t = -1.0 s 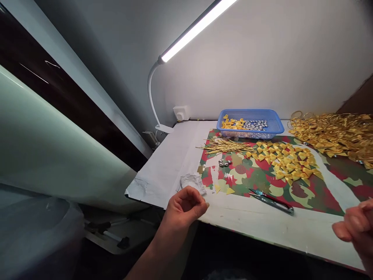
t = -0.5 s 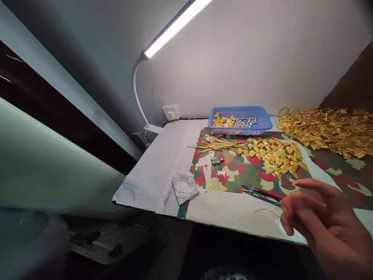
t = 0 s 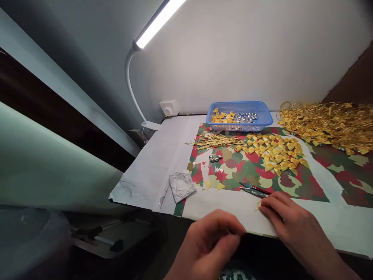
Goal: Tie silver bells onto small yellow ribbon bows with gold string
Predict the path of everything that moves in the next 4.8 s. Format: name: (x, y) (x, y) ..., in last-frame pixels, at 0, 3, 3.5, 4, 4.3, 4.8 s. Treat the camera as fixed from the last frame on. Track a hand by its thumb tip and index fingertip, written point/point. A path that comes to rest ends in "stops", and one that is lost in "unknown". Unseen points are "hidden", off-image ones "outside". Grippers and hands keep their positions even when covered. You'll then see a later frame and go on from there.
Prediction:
thin gold thread with needle: (256, 208) (255, 213) (273, 206) (273, 205) (278, 202) (276, 202)

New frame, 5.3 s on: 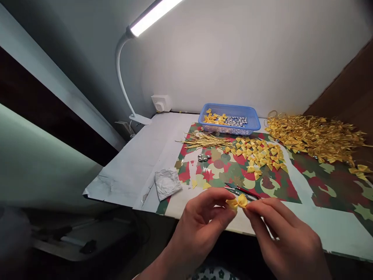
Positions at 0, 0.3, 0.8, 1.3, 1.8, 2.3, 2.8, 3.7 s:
thin gold thread with needle: (247, 205) (237, 206) (221, 207) hidden hidden hidden hidden hidden
small yellow ribbon bow: (238, 203) (227, 207) (215, 200) (220, 199) (226, 209) stops
left hand: (239, 211)/(239, 201) (223, 206)/(225, 203) (213, 205)/(212, 197) (216, 201)/(214, 195) (222, 208)/(225, 198) (221, 209)/(224, 199) (222, 209)/(227, 207) (224, 208)/(228, 205)
right hand: (251, 212)/(245, 213) (252, 204)/(240, 192) (233, 209)/(224, 208) (233, 212)/(221, 202) (237, 214)/(225, 213) (236, 215)/(224, 218) (234, 215)/(224, 217) (233, 211)/(227, 205)

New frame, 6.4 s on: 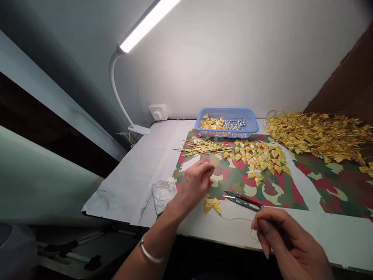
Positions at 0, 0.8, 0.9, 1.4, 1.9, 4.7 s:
small yellow ribbon bow: (213, 205) (213, 205) (213, 205) (213, 205) (213, 205) (222, 216)
small silver bell: hidden (217, 213) (217, 214) (223, 220) (223, 222) (229, 228)
left hand: (212, 172)/(217, 173) (220, 216)/(218, 207) (221, 217)/(218, 208) (224, 225)/(225, 213) (222, 226)/(232, 224) (221, 220)/(217, 216)

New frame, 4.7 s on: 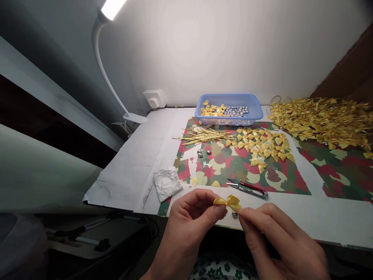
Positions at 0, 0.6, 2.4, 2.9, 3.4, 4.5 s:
thin gold thread with needle: hidden hidden hidden hidden (235, 218) (273, 173)
small yellow ribbon bow: (227, 203) (227, 205) (235, 217) (235, 219) (231, 210) (245, 230)
small silver bell: (235, 214) (235, 214) hidden hidden hidden (242, 235)
left hand: (226, 206)/(222, 203) (225, 207)/(224, 205) (220, 224)/(236, 232) (221, 224)/(238, 235) (219, 212)/(233, 215) (243, 230)/(239, 229)

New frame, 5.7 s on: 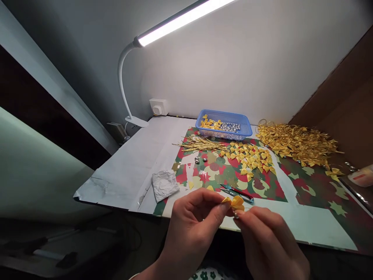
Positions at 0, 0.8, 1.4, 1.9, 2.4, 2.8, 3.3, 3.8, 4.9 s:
thin gold thread with needle: hidden hidden hidden (237, 197) (216, 232) (240, 211) (260, 192) (234, 215) (271, 195)
small yellow ribbon bow: (234, 203) (231, 199) (228, 201) (226, 202) (228, 204) (225, 201) (217, 211) (226, 216) (223, 219)
small silver bell: (236, 215) (230, 208) (226, 213) (223, 210) (223, 211) (222, 209) (212, 218) (222, 219) (220, 223)
left hand: (231, 204)/(229, 206) (231, 201)/(228, 202) (224, 199)/(223, 205) (223, 198)/(221, 202) (223, 201)/(222, 204) (223, 198)/(221, 200) (214, 204)/(211, 211) (219, 212)/(230, 214) (228, 226)/(226, 213)
right hand: (242, 220)/(236, 217) (232, 212)/(233, 206) (242, 201)/(233, 193) (241, 200)/(236, 204) (226, 208)/(222, 220) (225, 215)/(224, 223) (310, 174)/(307, 171) (241, 208)/(233, 211) (300, 183)/(296, 176)

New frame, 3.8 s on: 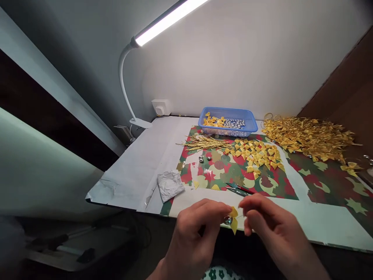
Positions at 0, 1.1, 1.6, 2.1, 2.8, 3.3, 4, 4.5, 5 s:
thin gold thread with needle: (240, 215) (280, 194) hidden hidden hidden (250, 191) (245, 204) (254, 198) hidden
small yellow ribbon bow: (232, 217) (229, 220) (236, 226) (242, 217) (227, 197) (223, 189) stops
small silver bell: (228, 220) (226, 224) (231, 229) (227, 214) (224, 202) (220, 198) (220, 198) (220, 198) hidden
red and green thread snips: (242, 191) (242, 191) (242, 191) (242, 191) (242, 191) (242, 191) (242, 184) (271, 182) (275, 180)
stiff gold string piece: hidden hidden hidden hidden hidden hidden hidden (227, 146) (239, 176)
left hand: (224, 213)/(236, 215) (235, 227)/(231, 214) (240, 232)/(234, 196) (239, 215)/(241, 199) (226, 192)/(227, 187) (212, 159)/(214, 158) (220, 146)/(219, 145) (221, 149)/(223, 150) (237, 197)/(239, 207)
right hand: (248, 208)/(239, 211) (312, 181)/(307, 173) (287, 188)/(282, 181) (249, 211)/(250, 225) (287, 180)/(280, 170) (277, 178)/(268, 172) (249, 183)/(245, 191) (278, 187)/(274, 189) (237, 171)/(226, 180)

